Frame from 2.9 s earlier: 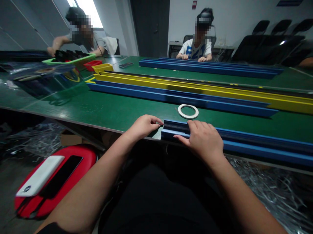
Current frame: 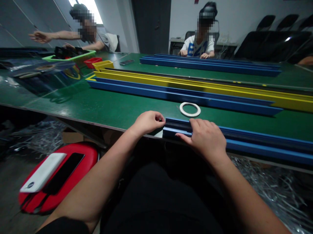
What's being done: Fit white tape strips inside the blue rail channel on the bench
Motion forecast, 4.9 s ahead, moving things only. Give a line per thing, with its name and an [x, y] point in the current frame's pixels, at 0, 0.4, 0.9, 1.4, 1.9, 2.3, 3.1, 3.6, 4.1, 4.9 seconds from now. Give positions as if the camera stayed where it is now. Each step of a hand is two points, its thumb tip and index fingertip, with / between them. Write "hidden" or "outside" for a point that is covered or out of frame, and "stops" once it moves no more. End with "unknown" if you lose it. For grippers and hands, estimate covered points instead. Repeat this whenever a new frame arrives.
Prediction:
long blue channel rail: [243, 142] [243, 142] [243, 143] [248, 145] [251, 148] [271, 153] [296, 160] [268, 156] [270, 156] [277, 158]
thin white tape backing strip: hidden hidden hidden hidden [181, 126] [196, 128] [199, 130] [190, 132] [193, 130] [209, 129]
left hand: [165, 123]/[164, 123] [165, 124]/[164, 123] [168, 124]/[163, 122] [168, 124]/[163, 122] [161, 120]/[164, 118] [191, 137]/[188, 117] [186, 139]/[176, 122] [159, 133]/[153, 117] [159, 132]/[153, 116] [163, 136]/[158, 117]
right hand: [179, 134]/[191, 125] [180, 134]/[192, 125] [189, 128]/[183, 122] [173, 124]/[168, 126] [187, 126]/[183, 126] [207, 131]/[204, 129] [211, 133]/[207, 131] [204, 125]/[204, 121] [205, 132]/[198, 124] [217, 123]/[210, 122]

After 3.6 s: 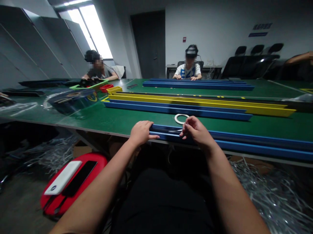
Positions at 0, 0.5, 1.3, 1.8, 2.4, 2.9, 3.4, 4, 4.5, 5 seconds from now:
long blue channel rail: [227, 142] [229, 142] [232, 143] [230, 142] [233, 143] [220, 142] [220, 142] [218, 142] [216, 143] [212, 142]
thin white tape backing strip: [178, 131] [182, 131] [191, 129] [197, 126] [191, 129] [183, 129] [187, 130] [190, 130] [192, 131] [193, 129]
left hand: [159, 136]/[154, 125] [158, 135]/[154, 124] [162, 138]/[158, 125] [195, 139]/[184, 129] [188, 138]/[177, 129] [160, 136]/[154, 125] [160, 135]/[154, 125] [160, 135]/[155, 125] [191, 141]/[179, 129] [190, 141]/[177, 131]
right hand: [185, 125]/[186, 123] [190, 132]/[185, 127] [194, 124]/[191, 124] [199, 123]/[198, 120] [198, 130]/[193, 127] [188, 129]/[186, 129] [187, 127]/[191, 131] [191, 123]/[193, 124] [192, 122]/[195, 126] [194, 123]/[192, 122]

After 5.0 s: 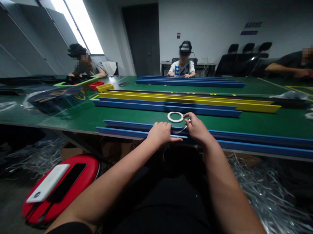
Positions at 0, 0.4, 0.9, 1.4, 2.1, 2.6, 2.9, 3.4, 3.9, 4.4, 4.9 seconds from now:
long blue channel rail: [203, 139] [192, 137] [183, 137] [184, 138] [185, 137] [186, 137] [184, 137] [184, 138] [182, 136] [168, 135] [161, 134]
thin white tape backing strip: [185, 127] [179, 126] [168, 129] [180, 128] [170, 131] [174, 130] [176, 129] [180, 127] [184, 131] [173, 130] [168, 134]
left hand: [181, 139]/[169, 129] [162, 137]/[154, 127] [145, 135]/[140, 124] [145, 135]/[140, 124] [145, 136]/[140, 124] [149, 135]/[148, 124] [171, 138]/[169, 122] [177, 141]/[169, 129] [176, 141]/[167, 128] [151, 138]/[146, 125] [139, 136]/[136, 124]
right hand: [185, 120]/[183, 119] [177, 121]/[174, 122] [174, 129]/[176, 131] [180, 129]/[178, 126] [173, 131]/[172, 130] [176, 124]/[175, 126] [174, 129]/[177, 127] [177, 125]/[179, 127] [184, 127]/[183, 126] [179, 128]/[175, 129] [170, 133]/[174, 132]

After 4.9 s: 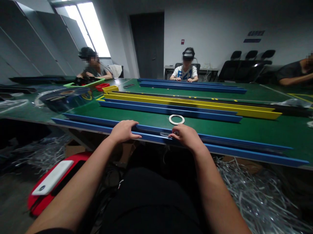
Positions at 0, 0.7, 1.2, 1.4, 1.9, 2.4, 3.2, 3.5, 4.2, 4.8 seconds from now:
long blue channel rail: [161, 136] [161, 136] [161, 135] [161, 136] [161, 136] [154, 134] [142, 131] stops
thin white tape backing strip: [169, 135] [171, 131] [175, 131] [175, 131] [178, 131] [180, 130] [176, 129] [177, 130] [173, 132] [178, 127]
left hand: [141, 136]/[139, 125] [141, 136]/[139, 125] [141, 137]/[140, 125] [150, 139]/[150, 123] [177, 142]/[169, 132] [173, 142]/[165, 130] [152, 137]/[148, 125] [152, 137]/[148, 125] [152, 137]/[148, 125] [158, 140]/[155, 126]
right hand: [171, 135]/[174, 134] [171, 133]/[174, 130] [178, 129]/[174, 127] [179, 128]/[174, 125] [173, 131]/[175, 129] [181, 132]/[176, 130] [174, 130]/[176, 131] [177, 131]/[175, 129] [173, 133]/[173, 131] [175, 128]/[172, 128]

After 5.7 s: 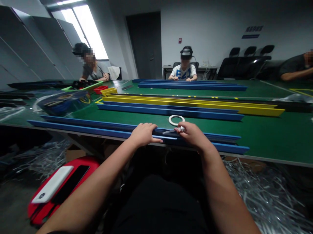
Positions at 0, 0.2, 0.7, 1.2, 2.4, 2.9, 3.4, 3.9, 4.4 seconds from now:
long blue channel rail: [128, 132] [121, 130] [120, 131] [121, 131] [121, 131] [121, 131] [120, 133] [119, 132] [117, 132]
thin white tape backing strip: [179, 129] [176, 131] [174, 133] [177, 131] [180, 130] [179, 129] [181, 128] [182, 131] [191, 134]
left hand: [163, 141]/[157, 128] [154, 141]/[150, 127] [153, 140]/[149, 127] [154, 141]/[149, 127] [153, 140]/[149, 127] [153, 140]/[150, 128] [174, 140]/[170, 129] [173, 143]/[169, 130] [174, 143]/[168, 131]
right hand: [176, 130]/[178, 132] [179, 133]/[172, 130] [171, 134]/[174, 133] [178, 133]/[172, 129] [179, 132]/[176, 131] [175, 129]/[175, 128] [176, 129]/[178, 127] [184, 130]/[180, 128] [189, 137]/[191, 136]

